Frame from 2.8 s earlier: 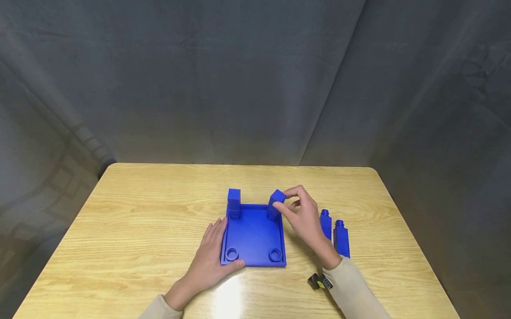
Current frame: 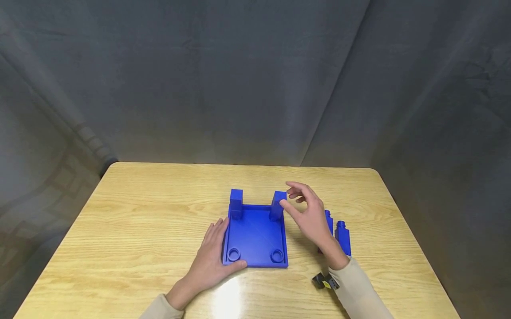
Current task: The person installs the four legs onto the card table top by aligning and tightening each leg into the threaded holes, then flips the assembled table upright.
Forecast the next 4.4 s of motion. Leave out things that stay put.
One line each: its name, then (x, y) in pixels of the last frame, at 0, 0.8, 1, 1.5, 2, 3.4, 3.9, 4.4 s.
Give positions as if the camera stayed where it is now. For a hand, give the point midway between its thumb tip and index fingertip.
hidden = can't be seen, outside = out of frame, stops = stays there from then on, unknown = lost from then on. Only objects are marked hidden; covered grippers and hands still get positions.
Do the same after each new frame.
blue table leg: (330, 225) (330, 225) (330, 225) (330, 225) (330, 225) (320, 228) stops
right hand: (287, 194) (318, 216) (329, 225) (337, 229) (333, 234) (326, 239) stops

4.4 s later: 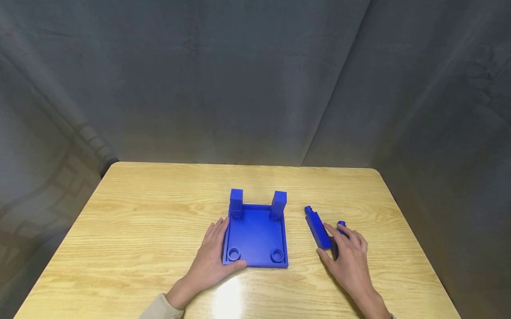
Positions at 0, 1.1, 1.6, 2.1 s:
right hand: (325, 241) (339, 236) (338, 237) (342, 231)

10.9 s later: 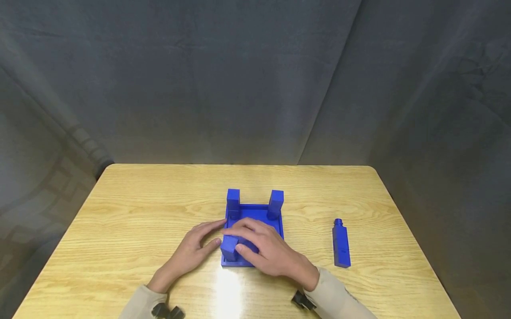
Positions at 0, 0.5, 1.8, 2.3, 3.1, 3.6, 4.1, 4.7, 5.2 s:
right hand: (232, 241) (234, 248) (229, 243) (231, 243) (228, 244) (228, 244) (239, 238) (304, 241) (348, 237)

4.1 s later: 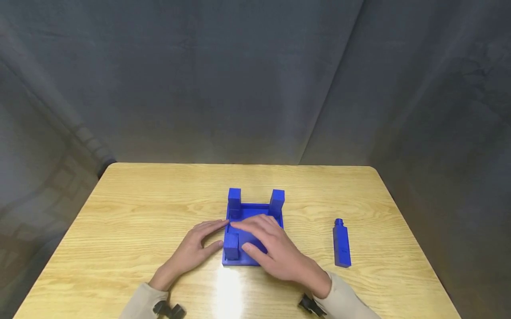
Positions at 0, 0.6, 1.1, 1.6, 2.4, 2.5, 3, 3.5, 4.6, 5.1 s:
blue table leg: (342, 244) (342, 244) (342, 244) (342, 244) (341, 242) (341, 242) (343, 240) (348, 238) (339, 236) (325, 240)
right hand: (240, 236) (305, 240) (349, 236) (348, 234) (344, 242) (344, 242) (351, 240) (359, 235) (354, 236) (338, 235)

